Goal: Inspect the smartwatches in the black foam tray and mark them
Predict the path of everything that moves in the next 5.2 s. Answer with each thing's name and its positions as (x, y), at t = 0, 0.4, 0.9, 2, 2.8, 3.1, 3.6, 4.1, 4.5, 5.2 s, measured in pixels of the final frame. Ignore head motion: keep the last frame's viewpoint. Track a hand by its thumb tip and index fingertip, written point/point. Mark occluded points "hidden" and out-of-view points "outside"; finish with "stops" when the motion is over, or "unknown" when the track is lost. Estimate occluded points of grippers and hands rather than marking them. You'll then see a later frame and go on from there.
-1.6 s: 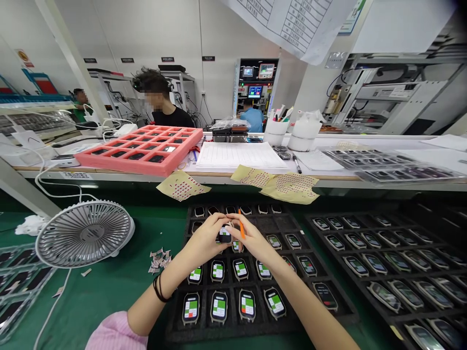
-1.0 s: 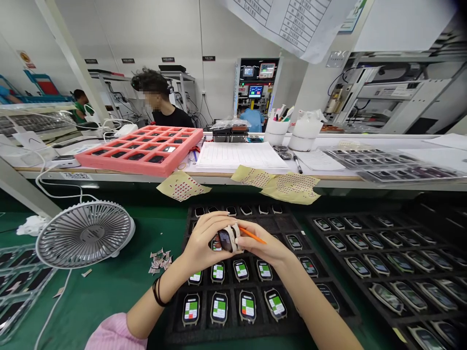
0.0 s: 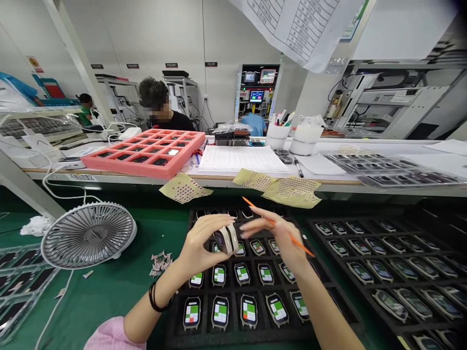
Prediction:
orange stick tool: (278, 227) (299, 261) (305, 264) (298, 271) (252, 237) (259, 242) (260, 242) (259, 242) (259, 218) (267, 218)
silver smartwatch body: (223, 241) (226, 248) (227, 250) (229, 250) (229, 243) (225, 240) (219, 233) (211, 227) (227, 220) (235, 229)
silver smartwatch body: (233, 237) (236, 245) (238, 247) (239, 246) (238, 239) (237, 241) (241, 244) (241, 241) (245, 224) (254, 229)
left hand: (231, 246)/(235, 226) (237, 253)/(239, 231) (236, 254)/(239, 232) (236, 253)/(241, 232) (231, 245)/(238, 228) (243, 251)/(239, 223) (242, 250)/(243, 232) (218, 234)/(206, 212) (231, 229)/(226, 211) (239, 234)/(238, 227)
right hand: (274, 223)/(249, 211) (300, 246)/(264, 257) (309, 248)/(270, 259) (294, 253)/(259, 263) (230, 234)/(239, 238) (243, 228)/(228, 232) (249, 231)/(227, 232) (250, 231)/(232, 234) (240, 219)/(256, 218) (258, 222)/(264, 223)

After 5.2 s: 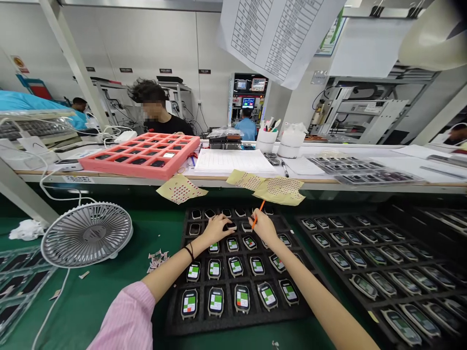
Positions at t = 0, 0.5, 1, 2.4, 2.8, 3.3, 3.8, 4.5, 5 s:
orange stick tool: (258, 215) (254, 220) (254, 218) (241, 225) (253, 211) stops
silver smartwatch body: (214, 246) (214, 246) hidden (215, 229) (221, 213) (220, 216) (220, 222) stops
silver smartwatch body: (232, 244) (232, 244) (232, 244) (234, 222) (242, 211) (239, 211) (238, 216) stops
left hand: (233, 231)/(231, 225) (230, 223)/(231, 228) (227, 228)/(229, 228) (220, 238)/(216, 225) (227, 222)/(221, 208) (223, 218)/(220, 210) (223, 213)/(222, 214) stops
right hand: (250, 219)/(255, 219) (249, 231)/(254, 228) (247, 230)/(253, 225) (233, 217)/(229, 216) (237, 220)/(238, 206) (239, 213)/(237, 204) (241, 209)/(236, 206) (237, 213)/(235, 207) (238, 217)/(236, 206)

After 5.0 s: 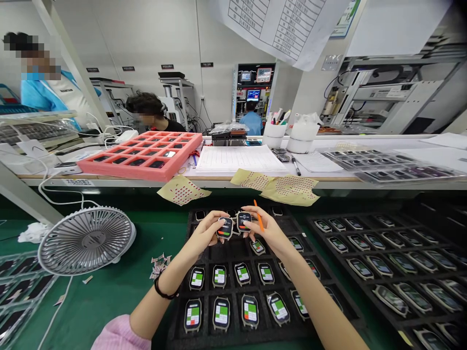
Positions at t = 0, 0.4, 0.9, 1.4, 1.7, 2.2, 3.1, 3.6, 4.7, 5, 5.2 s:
silver smartwatch body: (244, 222) (248, 219) (242, 221) (242, 223) (244, 223) (245, 223) (245, 223) (244, 220) (248, 222) (250, 226) (252, 228)
left hand: (226, 219)/(229, 218) (227, 222)/(228, 218) (231, 230)/(228, 216) (227, 221)/(228, 216) (227, 221)/(229, 216) (230, 222)/(227, 217) (228, 220)/(229, 217) (229, 223)/(227, 211) (232, 229)/(228, 214) (228, 221)/(226, 218) (228, 218)/(224, 223)

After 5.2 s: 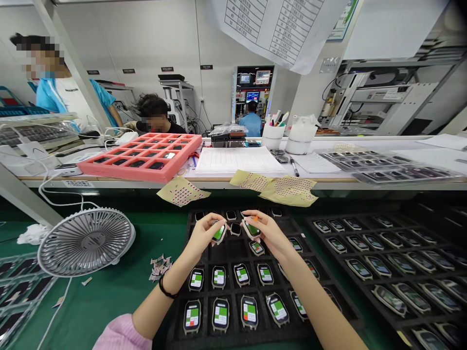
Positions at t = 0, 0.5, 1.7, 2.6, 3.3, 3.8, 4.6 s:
orange stick tool: (253, 218) (253, 217) (241, 225) (250, 239) (251, 244) (251, 236) (295, 244)
silver smartwatch body: (218, 232) (224, 222) (231, 237) (233, 246) (232, 248) (232, 245) (230, 240)
silver smartwatch body: (251, 228) (244, 221) (241, 230) (240, 244) (239, 244) (241, 240) (240, 237)
left hand: (227, 219)/(224, 224) (224, 221)/(226, 210) (236, 251)/(239, 224) (240, 260)/(240, 229) (239, 259)/(240, 231) (235, 252)/(240, 228) (231, 245)/(239, 225)
right hand: (245, 218)/(241, 215) (249, 217)/(242, 207) (236, 227)/(230, 217) (237, 239)/(227, 232) (235, 247)/(224, 231) (238, 237)/(230, 223) (295, 232)/(268, 248)

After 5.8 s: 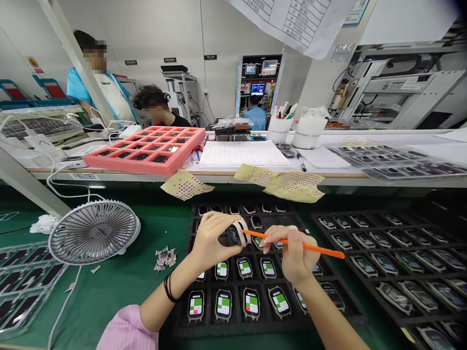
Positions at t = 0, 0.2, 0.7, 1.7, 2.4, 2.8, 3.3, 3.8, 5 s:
orange stick tool: (293, 243) (290, 241) (258, 228) (263, 239) (248, 232) (283, 209) (295, 213) (304, 215) (299, 212)
silver smartwatch body: (234, 234) (234, 233) (234, 236) hidden (212, 224) (233, 221) (271, 215) (274, 222) (274, 222)
silver smartwatch body: (244, 231) (244, 229) (243, 231) (246, 240) (246, 237) (275, 212) (288, 215) (293, 222) (296, 221)
left hand: (236, 239)/(244, 220) (236, 238)/(243, 220) (236, 238)/(242, 222) (251, 248)/(247, 228) (223, 228)/(209, 208) (240, 227)/(232, 210) (276, 224)/(270, 210) (267, 227)/(261, 225) (264, 248)/(261, 232)
right hand: (289, 231)/(263, 245) (284, 230)/(262, 244) (239, 231)/(252, 231) (254, 228)/(236, 236) (253, 230)/(239, 235) (265, 214)/(283, 219) (281, 211)/(290, 221) (292, 216)/(293, 219) (297, 231)/(301, 219)

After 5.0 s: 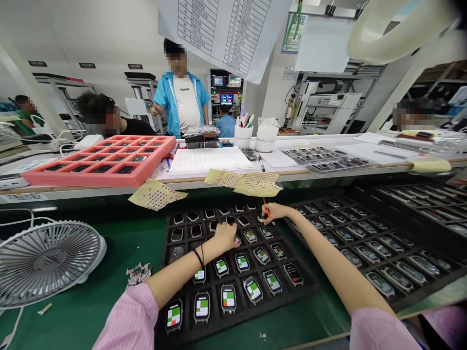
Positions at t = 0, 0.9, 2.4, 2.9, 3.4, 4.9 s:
orange stick tool: (266, 209) (265, 210) (229, 221) (228, 220) (227, 216) (223, 216)
silver smartwatch body: (236, 239) (240, 228) (208, 234) (200, 228) (191, 219) (192, 217)
silver smartwatch body: (250, 236) (250, 236) (218, 230) (213, 225) (213, 220) (215, 219)
left hand: (238, 247)/(235, 232) (244, 237)/(241, 222) (213, 236)/(213, 219) (211, 236)/(203, 216) (203, 226)/(196, 212) (193, 209)/(194, 208)
right hand: (265, 226)/(267, 214) (258, 222)/(265, 218) (214, 228)/(205, 220) (213, 224)/(205, 218) (213, 217)/(207, 209) (212, 227)/(209, 212)

